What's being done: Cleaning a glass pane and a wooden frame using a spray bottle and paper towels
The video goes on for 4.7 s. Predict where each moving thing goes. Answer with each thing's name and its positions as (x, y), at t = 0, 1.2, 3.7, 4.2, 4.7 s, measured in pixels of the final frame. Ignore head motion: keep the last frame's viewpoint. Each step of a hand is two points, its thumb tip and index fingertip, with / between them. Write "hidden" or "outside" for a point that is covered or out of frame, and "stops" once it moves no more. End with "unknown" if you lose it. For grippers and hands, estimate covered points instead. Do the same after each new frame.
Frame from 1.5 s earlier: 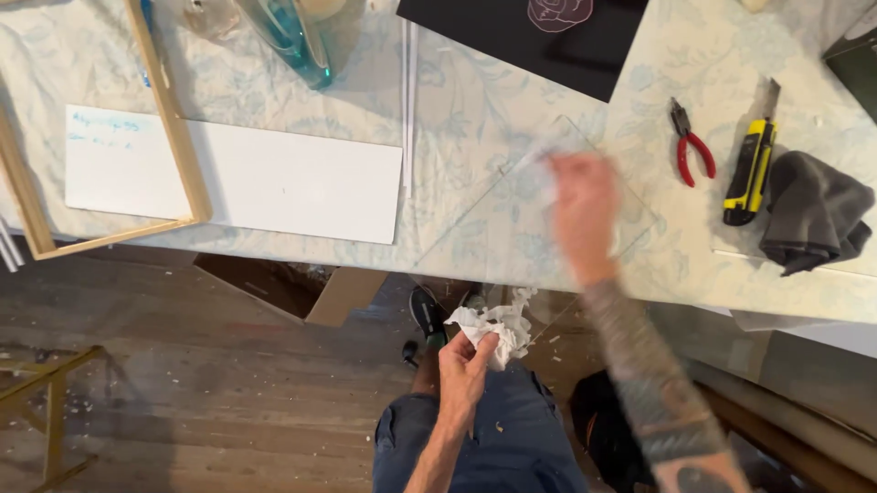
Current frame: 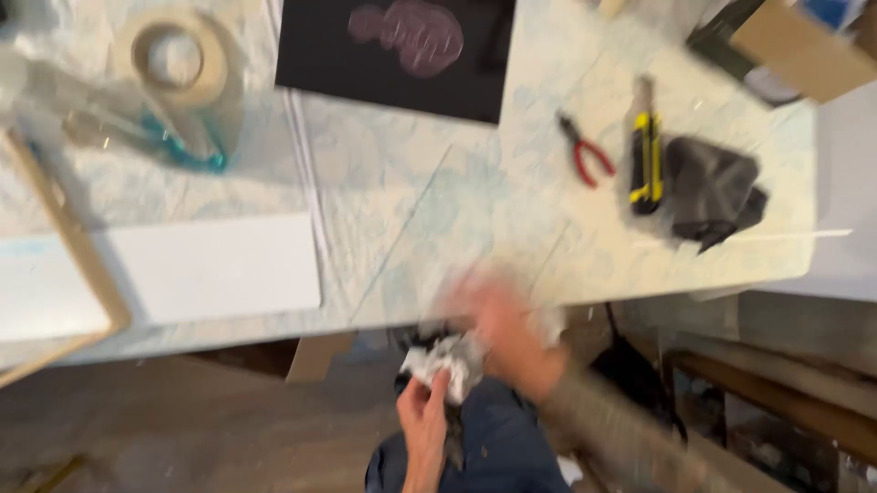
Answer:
clear glass pane: (456, 267) (453, 264) hidden hidden (29, 383)
tattered white paper towel: (441, 364) (425, 366) outside outside outside
crumpled white paper towel: (473, 290) (512, 340) hidden hidden (751, 426)
left hand: (444, 371)/(448, 380) (441, 369)/(444, 364) outside outside outside
right hand: (464, 320)/(446, 298) (479, 335)/(446, 331) unknown

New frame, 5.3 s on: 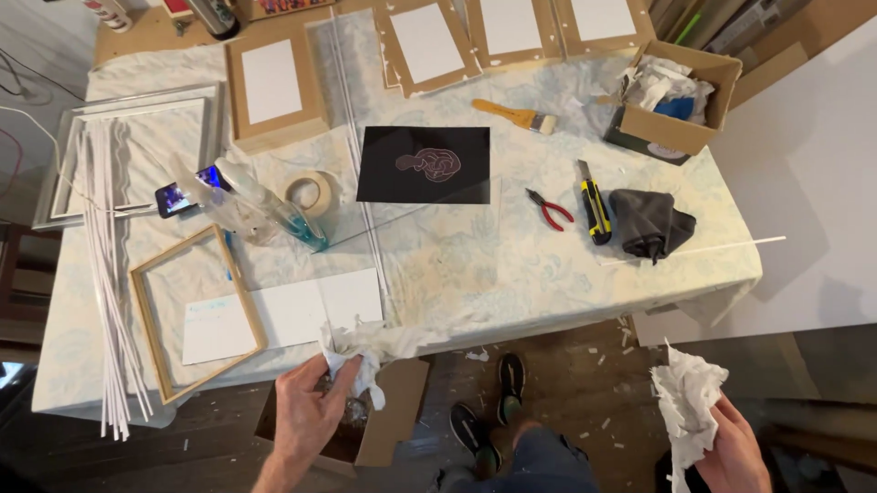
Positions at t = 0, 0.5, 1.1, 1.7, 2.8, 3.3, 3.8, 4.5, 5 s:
clear glass pane: (408, 260) (443, 209) (507, 265) (490, 271) (444, 296) stops
tattered white paper towel: (359, 353) (414, 278) (456, 282) (442, 321) (373, 428) (388, 465) (382, 474) (392, 481) (398, 478)
crumpled white paper towel: (685, 404) (660, 390) (585, 383) (515, 355) (414, 418) hidden hidden hidden hidden
spray bottle with blue liquid: (278, 212) (278, 212) (278, 212) (278, 212) (278, 212) (280, 208) (519, 347) (561, 368) (487, 287)
left hand: (359, 365)/(356, 365) (409, 294)/(403, 293) (435, 287)/(446, 277) (419, 343)/(431, 330) (382, 441)/(382, 421) (389, 470)/(383, 466) (382, 480)/(375, 473) outside (400, 484)/(394, 474)
right hand: (697, 397)/(691, 378) (666, 379)/(657, 363) (594, 377)/(591, 366) (519, 345)/(518, 342) (367, 420)/(369, 416) (227, 204)/(237, 195) (467, 340)/(461, 318) (508, 352)/(512, 338) (423, 275)/(415, 264)

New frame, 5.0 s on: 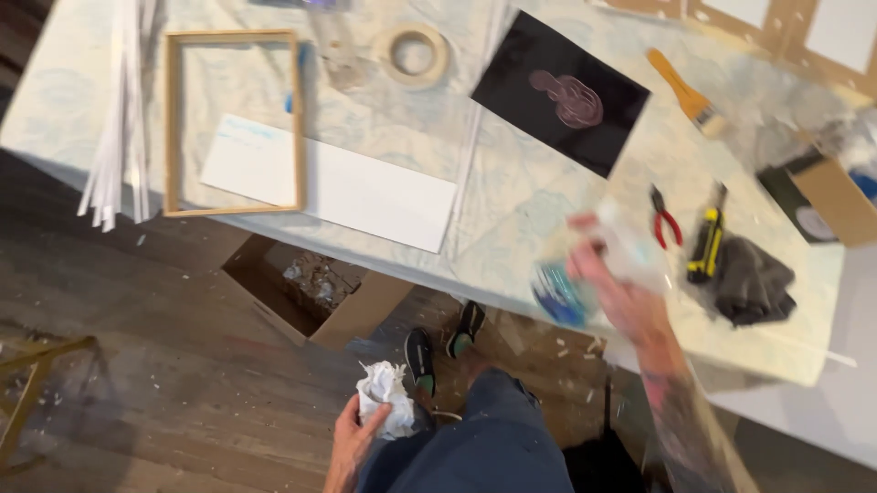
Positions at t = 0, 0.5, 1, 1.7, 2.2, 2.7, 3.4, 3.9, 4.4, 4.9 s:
clear glass pane: (541, 274) (541, 274) (541, 274) (542, 277) (545, 259) (546, 250) (549, 249) (541, 251) (546, 246) (552, 250)
tattered white paper towel: (385, 397) (394, 366) (408, 339) (458, 358) (497, 328) (501, 322) (502, 323) (487, 333) (507, 343) (512, 329)
crumpled white paper towel: hidden hidden hidden (566, 398) (554, 326) (583, 314) (576, 317) (583, 320) (539, 299) (534, 224)
spray bottle with blue liquid: (586, 274) (433, 105) (419, 95) stops
left hand: (388, 406)/(380, 390) (401, 377)/(402, 358) (417, 354)/(418, 339) (438, 355)/(430, 356) (474, 325)/(494, 319) (504, 337)/(504, 318) (507, 346)/(508, 333) (487, 358)/(490, 338) (507, 343)/(511, 330) (510, 342)/(509, 327)
right hand: (578, 246)/(567, 226) (393, 66)/(400, 62) (431, 339)/(426, 304) (587, 393)/(584, 372) (551, 331)/(557, 318) (542, 316)/(533, 305) (539, 328)/(522, 303) (526, 332)/(518, 322) (523, 308)/(499, 290) (548, 243)/(531, 230)

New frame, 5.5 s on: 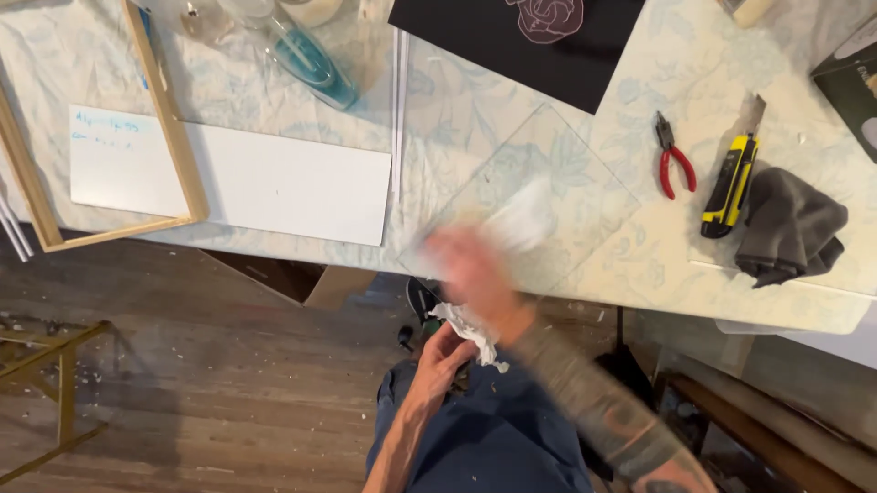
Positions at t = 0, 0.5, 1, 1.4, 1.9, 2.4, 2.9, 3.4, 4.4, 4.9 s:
clear glass pane: (521, 222) (521, 225) (520, 223) (522, 234) (523, 235) (521, 234) (515, 243) (518, 244) stops
tattered white paper towel: (469, 331) (479, 325) (468, 322) (474, 328) (499, 315) (473, 326) (436, 327) (471, 332) (453, 328) (452, 324)
crumpled white paper towel: (500, 226) (473, 177) (487, 232) (586, 214) (475, 274) (567, 173) (536, 302) (619, 219) (538, 368) (524, 291)
left hand: (460, 333)/(452, 314) (474, 341)/(478, 321) (476, 331)/(475, 321) (471, 340)/(469, 327) (465, 347)/(458, 346) (469, 339)/(468, 327) (462, 340)/(462, 332) (461, 339)/(461, 337) (443, 347)/(450, 321) (448, 343)/(451, 317)
right hand: (463, 240)/(447, 225) (489, 211)/(474, 191) (464, 244)/(457, 228) (511, 200)/(495, 183) (434, 297)/(414, 290) (538, 225)/(527, 206) (495, 323)/(484, 312) (613, 265)/(591, 247) (558, 358)/(548, 330) (541, 288)/(546, 272)

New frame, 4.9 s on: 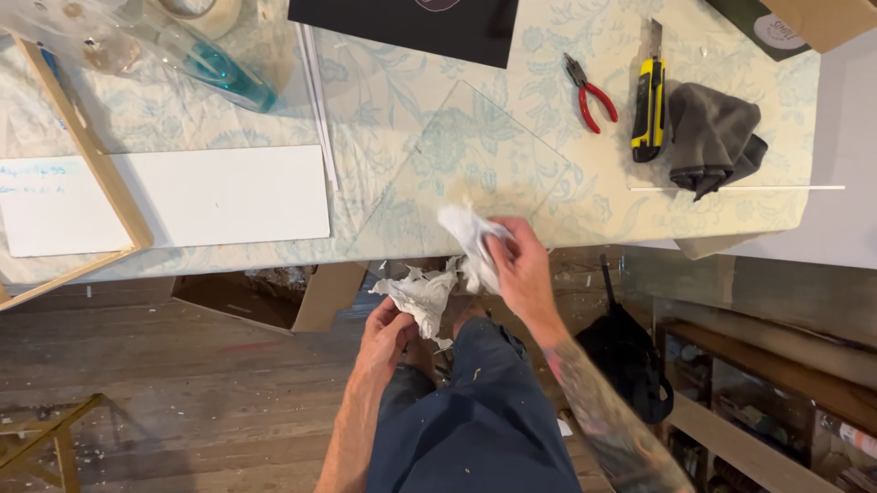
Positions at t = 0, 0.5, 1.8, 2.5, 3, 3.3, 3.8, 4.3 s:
clear glass pane: (459, 199) (463, 197) (453, 195) (441, 196) (446, 199) (448, 197) (445, 196) (447, 187)
tattered white paper towel: (419, 297) (421, 293) (415, 307) (419, 322) (416, 321) (331, 303) (430, 323) (428, 290)
crumpled white paper towel: (473, 242) (453, 184) (441, 275) (371, 269) (377, 281) (463, 216) (355, 270) (453, 92)
left hand: (418, 316)/(417, 291) (419, 314)/(419, 292) (409, 317)/(413, 301) (422, 326)/(422, 302) (413, 324)/(405, 305) (346, 313)/(329, 293) (421, 309)/(418, 285) (421, 304)/(419, 293)
right hand: (487, 235)/(490, 221) (484, 181)/(467, 172) (455, 273)/(452, 268) (404, 259)/(385, 244) (415, 231)/(403, 225) (486, 217)/(477, 207) (382, 254)/(367, 245) (436, 144)/(419, 140)

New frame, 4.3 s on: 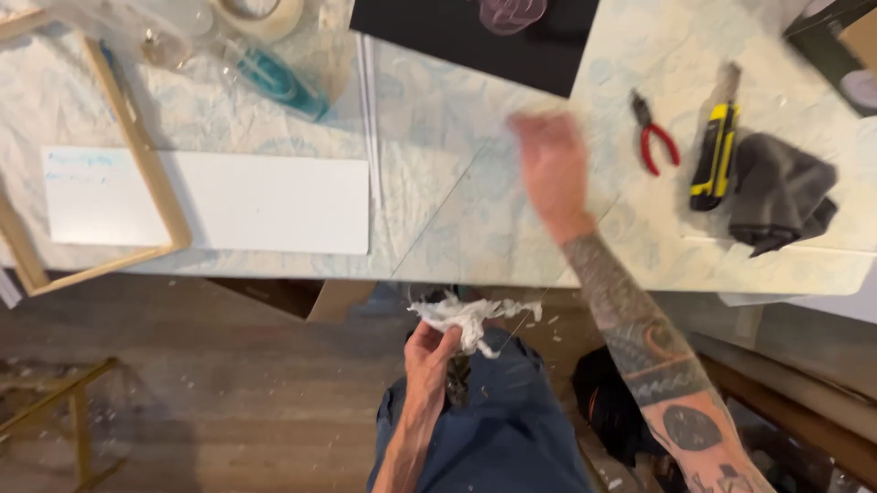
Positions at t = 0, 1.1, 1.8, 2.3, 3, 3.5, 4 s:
tattered white paper towel: (463, 319) (478, 345) (448, 328) (447, 324) (432, 322) (436, 324) (456, 324)
crumpled white paper towel: (518, 126) (397, 297) (475, 269) (522, 266) (531, 404) (523, 416) (525, 422)
left hand: (455, 334)/(453, 320) (458, 333)/(456, 328) (452, 337)/(451, 338) (449, 334)/(445, 334) (420, 343)/(424, 319) (433, 337)/(429, 332) (461, 329)/(444, 350)
right hand: (493, 176)/(476, 170) (431, 275)/(419, 256) (506, 282)/(494, 270) (538, 279)/(531, 258) (551, 411)/(531, 406) (543, 420)/(523, 416) (549, 425)/(528, 422)

